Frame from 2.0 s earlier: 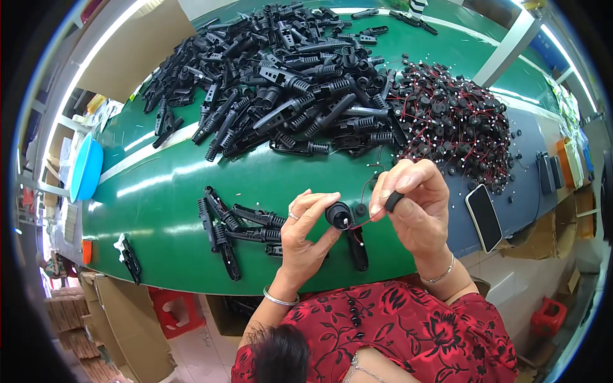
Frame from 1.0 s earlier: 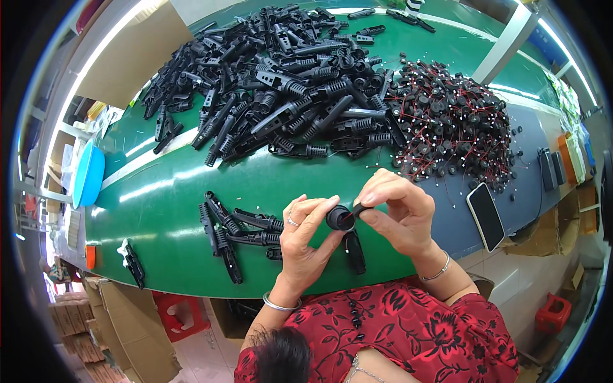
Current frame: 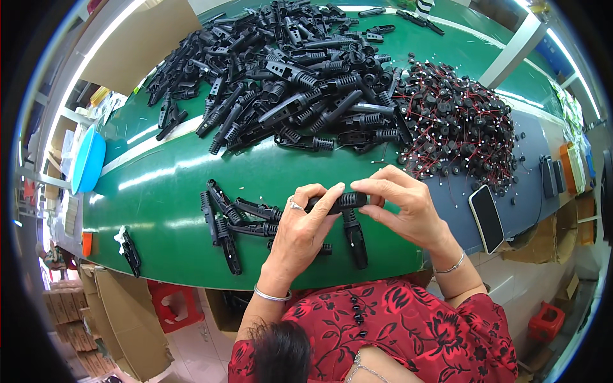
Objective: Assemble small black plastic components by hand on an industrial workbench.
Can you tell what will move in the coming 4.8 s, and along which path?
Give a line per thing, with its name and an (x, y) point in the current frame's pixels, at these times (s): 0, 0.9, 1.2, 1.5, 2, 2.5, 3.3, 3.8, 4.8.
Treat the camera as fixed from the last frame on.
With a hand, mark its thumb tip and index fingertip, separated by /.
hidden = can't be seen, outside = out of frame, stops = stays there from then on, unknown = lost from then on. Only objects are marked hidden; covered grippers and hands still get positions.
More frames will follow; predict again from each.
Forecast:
black ribbed plastic housing: (337, 202) (326, 217) (317, 210) (323, 214) (321, 216) (323, 221) (361, 225) (358, 241) (352, 238)
round black cap with red wire: (365, 199) (331, 212) (315, 204) (320, 207) (317, 210) (320, 217) (367, 220) hidden hidden
black ribbed plastic housing: (255, 229) (255, 229) (255, 229) (255, 229) (255, 229) (255, 229) (255, 229) (266, 232) (268, 237)
left hand: (332, 218)/(339, 184) (328, 225)/(333, 204) (296, 191)/(341, 203) (304, 191)/(337, 210) (303, 190)/(337, 216) (312, 195)/(339, 219) (351, 242)/(364, 216) (255, 242)/(253, 237) (256, 245)/(256, 236)
right hand: (366, 207)/(358, 186) (333, 224)/(335, 203) (321, 220)/(324, 205) (320, 221)/(326, 205) (322, 226)/(329, 211) (325, 229)/(328, 213) (358, 236)/(365, 215) (335, 218)/(347, 206) (355, 248)/(354, 197)

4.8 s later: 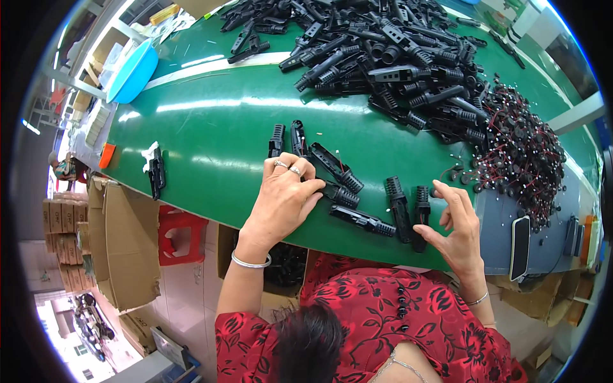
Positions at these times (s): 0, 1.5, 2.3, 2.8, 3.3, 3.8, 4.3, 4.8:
black ribbed plastic housing: (276, 144) (276, 144) (276, 144) (276, 144) (276, 144) (276, 144) (275, 150) (265, 157)
black ribbed plastic housing: (332, 192) (367, 220) (368, 208) (369, 203) (359, 201) (352, 192) (359, 183) (354, 163)
left hand: (317, 197)/(322, 188) (354, 242)/(370, 190) (348, 223)/(348, 209) (353, 211)/(351, 202) (355, 213)/(351, 211) (351, 212)/(348, 213) (277, 163)/(255, 159) (259, 174)/(257, 170)
right hand: (417, 230)/(438, 180) (381, 235)/(371, 205) (379, 222)/(375, 193) (376, 219)/(373, 190) (377, 217)/(373, 194) (367, 211)/(364, 187) (378, 194)/(377, 170) (420, 190)/(422, 168)

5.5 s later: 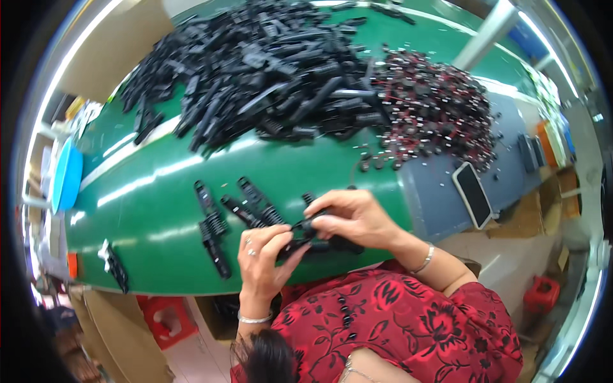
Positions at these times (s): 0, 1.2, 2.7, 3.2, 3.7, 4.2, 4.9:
black ribbed plastic housing: (299, 233) (289, 242) (278, 221) (276, 215) (281, 216) (269, 226) (232, 348)
black ribbed plastic housing: (210, 208) (218, 194) (227, 179) (223, 175) (227, 172) (214, 186) hidden
black ribbed plastic housing: (243, 213) (243, 213) (236, 188) hidden hidden hidden hidden
black ribbed plastic housing: (260, 202) (260, 202) (241, 186) (243, 181) (245, 184) (227, 199) hidden
black ribbed plastic housing: (312, 247) (278, 231) (272, 211) (268, 205) (275, 206) (264, 217) (227, 341)
left hand: (302, 246)/(291, 235) (270, 258)/(223, 192) (259, 235)/(250, 186) (256, 231)/(252, 183) (260, 232)/(257, 186) (249, 245)/(243, 202) (235, 358)/(209, 339)
right hand: (315, 221)/(308, 213) (314, 247)/(285, 197) (309, 219)/(279, 194) (308, 220)/(276, 189) (309, 224)/(278, 194) (295, 235)/(266, 205) (246, 337)/(219, 337)

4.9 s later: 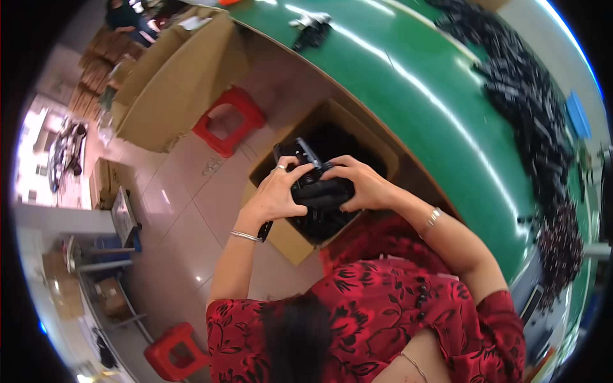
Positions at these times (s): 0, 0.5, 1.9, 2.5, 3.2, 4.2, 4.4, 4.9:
black ribbed plastic housing: hidden hidden (541, 142) (513, 171) (510, 192) (516, 192) stops
round black cap with red wire: hidden hidden hidden hidden (564, 219) (550, 201) stops
left hand: (303, 209)/(309, 168) (321, 211)/(325, 184) (538, 150)/(543, 138) (506, 178)/(507, 166) (506, 200)/(519, 187) (513, 200)/(528, 185) stops
right hand: (345, 209)/(327, 178) (343, 208)/(340, 187) (518, 232)/(524, 222) (521, 229)/(525, 218) (568, 224)/(565, 211) (555, 208)/(549, 192) stops

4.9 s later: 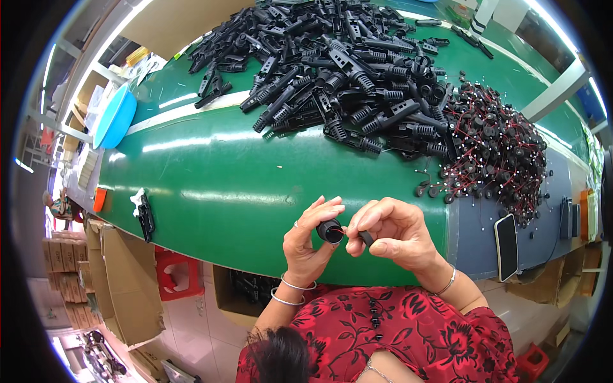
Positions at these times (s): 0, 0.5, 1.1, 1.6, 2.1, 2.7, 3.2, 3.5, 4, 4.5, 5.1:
black ribbed plastic housing: (329, 230) (333, 222) (334, 223) (340, 228) (335, 231) (333, 226) (335, 228) (338, 239) (330, 255) (289, 259) (272, 246)
round black cap with red wire: (367, 238) (361, 209) (358, 212) (359, 223) (330, 228) (326, 226) (329, 227) (338, 239) (310, 235) (281, 231) (262, 233)
left hand: (344, 232)/(337, 212) (339, 229)/(337, 203) (335, 234)/(339, 202) (349, 236)/(350, 208) (323, 229)/(355, 228) (319, 207)/(342, 228) (317, 206)/(347, 228) (327, 217)/(355, 238) (332, 249)/(328, 252) (269, 208)/(293, 243) (253, 214)/(275, 240)
right hand: (375, 249)/(363, 224) (364, 217)/(362, 203) (361, 219)/(357, 205) (360, 234)/(354, 215) (335, 241)/(332, 223) (332, 238)/(337, 223) (335, 241)/(334, 221) (340, 250)/(338, 230) (344, 267)/(343, 239) (424, 198)/(424, 182) (406, 199)/(411, 186)

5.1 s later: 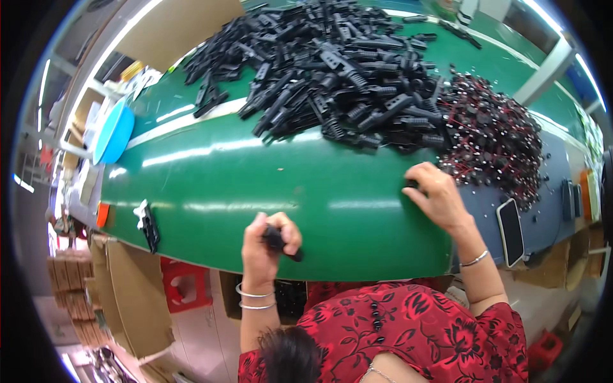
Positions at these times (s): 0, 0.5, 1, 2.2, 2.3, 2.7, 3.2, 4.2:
black ribbed plastic housing: (281, 242) (259, 217) (264, 209) stops
black ribbed plastic housing: hidden hidden (326, 123) (333, 253) (335, 250) (335, 231) (340, 235) (346, 236)
round black cap with red wire: (412, 184) (377, 188) (411, 175) (377, 205) stops
round black cap with red wire: hidden (382, 202) (382, 203) hidden hidden (373, 222) (402, 224) (358, 236)
left hand: (260, 214)/(282, 239) (285, 207)/(273, 200) (325, 136)/(342, 118) (363, 241)/(364, 229) (364, 239)/(363, 230) (351, 218)/(346, 214) (356, 227)/(356, 199) (350, 240)/(357, 196)
right hand: (408, 193)/(412, 179) (384, 212)/(380, 198) (417, 177)/(411, 165) (384, 196)/(371, 201) (385, 198)/(371, 199) (370, 231)/(368, 212) (412, 226)/(397, 208) (355, 248)/(355, 227)

